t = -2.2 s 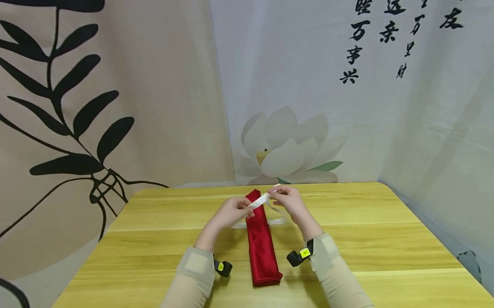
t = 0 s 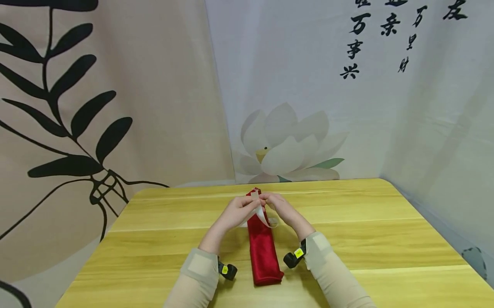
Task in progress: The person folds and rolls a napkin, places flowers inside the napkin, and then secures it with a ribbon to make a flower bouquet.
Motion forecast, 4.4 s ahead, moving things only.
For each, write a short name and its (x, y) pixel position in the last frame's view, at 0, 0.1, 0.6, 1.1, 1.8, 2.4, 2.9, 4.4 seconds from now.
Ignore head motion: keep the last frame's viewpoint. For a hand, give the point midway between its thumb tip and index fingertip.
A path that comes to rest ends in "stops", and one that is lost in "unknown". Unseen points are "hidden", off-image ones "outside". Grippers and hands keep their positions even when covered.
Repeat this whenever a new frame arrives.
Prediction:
left hand: (257, 203) (257, 203) (253, 195) (250, 195) (248, 195) (242, 198) (228, 199) (197, 210)
right hand: (255, 199) (256, 200) (260, 202) (265, 202) (259, 206) (260, 215) (268, 214) (284, 212)

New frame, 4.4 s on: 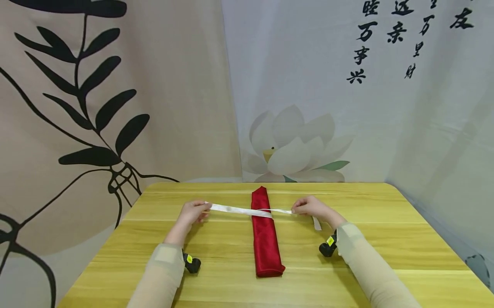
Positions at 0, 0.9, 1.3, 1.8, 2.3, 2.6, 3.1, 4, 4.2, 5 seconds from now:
left hand: (205, 204) (210, 215) (204, 215) (203, 222) (198, 213) (228, 199) (251, 201) (252, 213) stops
right hand: (288, 210) (300, 197) (303, 201) (309, 208) (324, 206) (301, 199) (271, 206) (269, 213) (270, 214) (269, 207)

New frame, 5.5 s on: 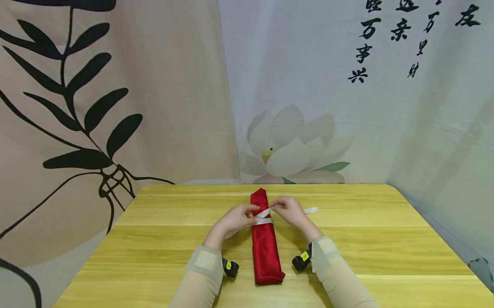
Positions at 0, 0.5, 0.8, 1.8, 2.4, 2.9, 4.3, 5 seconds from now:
right hand: (266, 206) (263, 211) (270, 212) (255, 222) (254, 221) (261, 221) (256, 221) (266, 215)

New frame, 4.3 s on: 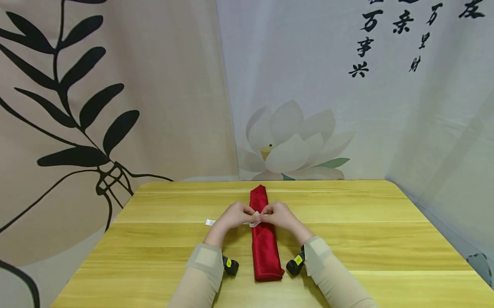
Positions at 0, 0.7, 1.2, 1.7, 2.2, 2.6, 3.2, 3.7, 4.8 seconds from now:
right hand: (255, 218) (266, 212) (259, 217) (256, 217) (264, 215) (258, 218) (261, 217) stops

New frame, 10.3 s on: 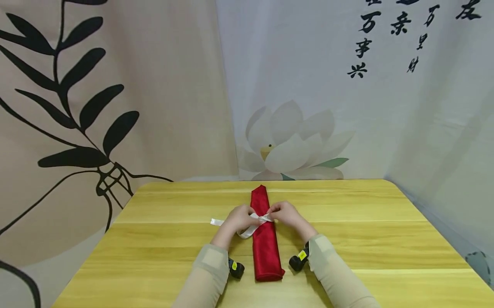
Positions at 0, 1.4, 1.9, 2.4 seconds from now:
left hand: (254, 223) (232, 222) (223, 224) (214, 223)
right hand: (264, 216) (276, 210) (281, 209) (290, 210)

